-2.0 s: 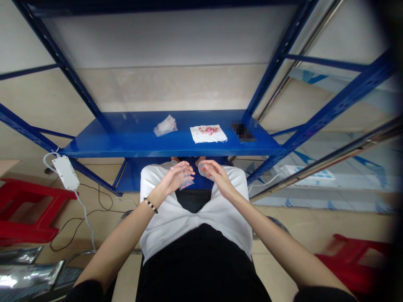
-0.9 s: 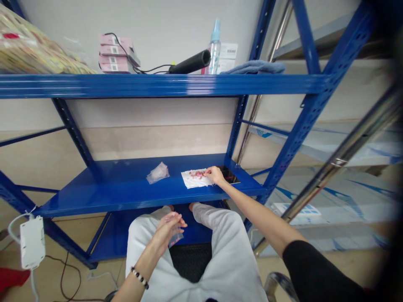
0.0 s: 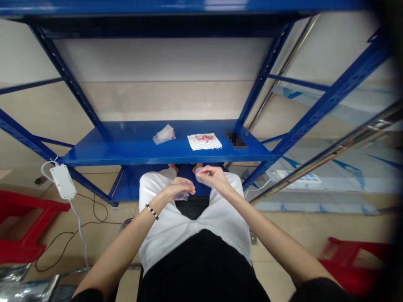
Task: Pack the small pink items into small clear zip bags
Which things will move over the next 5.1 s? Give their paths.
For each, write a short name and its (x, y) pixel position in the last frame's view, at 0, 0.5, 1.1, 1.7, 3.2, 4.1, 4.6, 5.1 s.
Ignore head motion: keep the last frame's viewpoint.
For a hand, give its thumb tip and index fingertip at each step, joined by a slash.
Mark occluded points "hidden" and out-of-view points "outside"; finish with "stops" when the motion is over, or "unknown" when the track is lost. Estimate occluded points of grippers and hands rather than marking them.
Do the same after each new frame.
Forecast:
small clear zip bag: (181, 194) (184, 194) (188, 192) (185, 183) (183, 191) (183, 197) (187, 196) (194, 186)
small pink item: (196, 174) (191, 183) hidden hidden hidden hidden hidden hidden
small pink item: hidden hidden hidden hidden (198, 135) (194, 183) hidden hidden
left hand: (196, 186)/(194, 187) (200, 193)/(199, 194) (196, 180)/(198, 183) (188, 169)/(188, 170) (193, 181)/(194, 180) (198, 191)/(197, 190) (200, 192)/(200, 191) (198, 182)/(201, 182)
right hand: (198, 172)/(198, 171) (191, 184)/(191, 185) (195, 176)/(192, 176) (206, 164)/(204, 163) (199, 136)/(200, 137) (198, 181)/(197, 182) (193, 183)/(192, 184) (198, 177)/(197, 179)

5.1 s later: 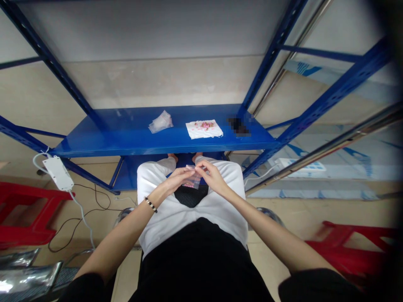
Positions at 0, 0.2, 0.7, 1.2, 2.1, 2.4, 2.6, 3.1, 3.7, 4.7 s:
left hand: (196, 173)/(199, 173) (193, 169)/(196, 172) (191, 165)/(191, 169) (191, 166)/(189, 170) (194, 171)/(193, 175) (195, 171)/(194, 176) (196, 173)/(196, 178) (190, 167)/(191, 173) (193, 168)/(192, 174) (191, 163)/(195, 173)
right hand: (196, 168)/(195, 170) (197, 167)/(198, 168) (199, 167)/(199, 163) (202, 167)/(201, 168) (196, 170)/(196, 174) stops

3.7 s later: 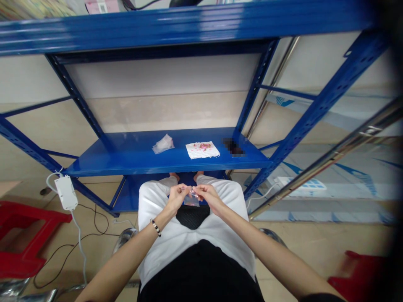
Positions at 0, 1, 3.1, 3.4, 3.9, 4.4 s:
small clear zip bag: (191, 197) (193, 195) (191, 139) stops
small clear zip bag: hidden hidden (162, 142) (183, 197) (188, 200) hidden
right hand: (193, 187)/(195, 194) (196, 186)/(196, 192) (169, 142)/(170, 146) (193, 190)/(192, 194) (192, 195)/(189, 196) (193, 205)/(186, 205)

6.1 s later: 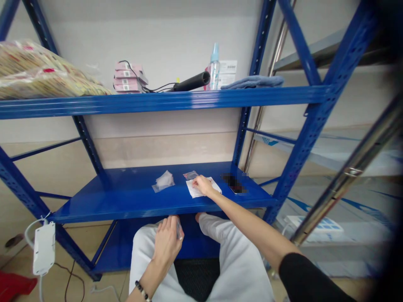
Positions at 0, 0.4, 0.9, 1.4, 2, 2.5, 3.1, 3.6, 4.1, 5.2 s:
small clear zip bag: (178, 230) (176, 226) (184, 239) (190, 256) (190, 262) (189, 257) (187, 245) (184, 244) (187, 264) (193, 243)
small pink item: hidden (191, 182) (190, 238) (193, 235) hidden hidden hidden hidden hidden hidden
small pink item: hidden hidden hidden hidden hidden hidden hidden (205, 184) (194, 243) (195, 235)
left hand: (179, 226)/(179, 222) (181, 223)/(180, 219) (192, 239)/(188, 237) (205, 258)/(205, 255) (203, 253)/(204, 255) (204, 248)/(203, 244) (193, 228)/(197, 231) (193, 229)/(193, 230) (204, 257)/(203, 250) (204, 256)/(205, 244)
right hand: (194, 184)/(194, 186) (192, 183)/(191, 185) (191, 233)/(191, 233) (196, 234)/(197, 234) (195, 236)/(195, 243) (211, 199)/(207, 197) (208, 182)/(209, 185) (207, 182)/(207, 184) (194, 244)/(195, 244) (197, 237)/(195, 233)

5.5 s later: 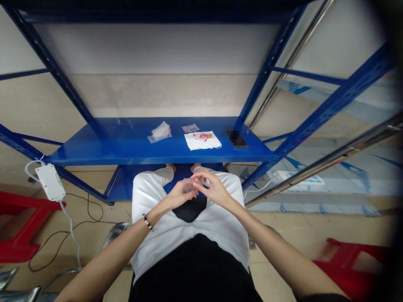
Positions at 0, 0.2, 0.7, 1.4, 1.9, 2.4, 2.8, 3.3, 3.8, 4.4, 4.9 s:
small clear zip bag: (189, 187) (189, 190) (186, 190) (200, 174) (201, 176) (199, 175) (201, 173) (199, 172) (198, 173) stops
left hand: (199, 193)/(201, 189) (198, 191)/(203, 184) (198, 191)/(199, 189) (193, 181)/(194, 184) (194, 182)/(192, 188) (195, 183)/(195, 191) (195, 182)/(195, 183) (197, 186)/(195, 187) stops
right hand: (195, 183)/(192, 179) (196, 186)/(192, 180) (195, 189)/(191, 184) (209, 170)/(209, 161) (209, 170)/(211, 157) (207, 171)/(209, 159) (209, 168)/(210, 158) (208, 167)/(210, 159) (207, 168)/(208, 161) stops

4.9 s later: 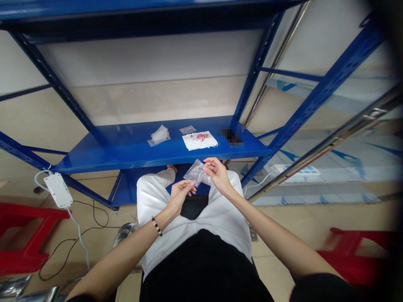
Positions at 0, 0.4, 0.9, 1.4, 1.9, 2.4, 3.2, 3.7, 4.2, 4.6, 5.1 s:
small clear zip bag: (195, 173) (196, 174) (193, 188) (189, 186) (188, 186) (178, 179) (185, 193) (187, 195) (185, 188) (179, 183) (177, 182)
small pink item: hidden hidden hidden hidden hidden (199, 136) (194, 177) (190, 182) hidden hidden hidden
left hand: (194, 183)/(196, 184) (196, 185)/(197, 186) (193, 178)/(203, 185) (197, 191)/(196, 187) (197, 189)/(196, 186) (186, 172)/(186, 172) (198, 188)/(197, 187) (199, 193)/(196, 194) (192, 182)/(194, 180) (184, 173)/(187, 173) (182, 170)/(181, 170)
right hand: (203, 167)/(205, 161) (203, 168)/(205, 161) (197, 179)/(193, 171) (192, 186)/(192, 189) (201, 163)/(197, 170) (202, 139)/(201, 141) (194, 176)/(195, 176) (190, 181)/(190, 186) (195, 175)/(192, 167) (210, 157)/(211, 148) (214, 134)/(213, 132)

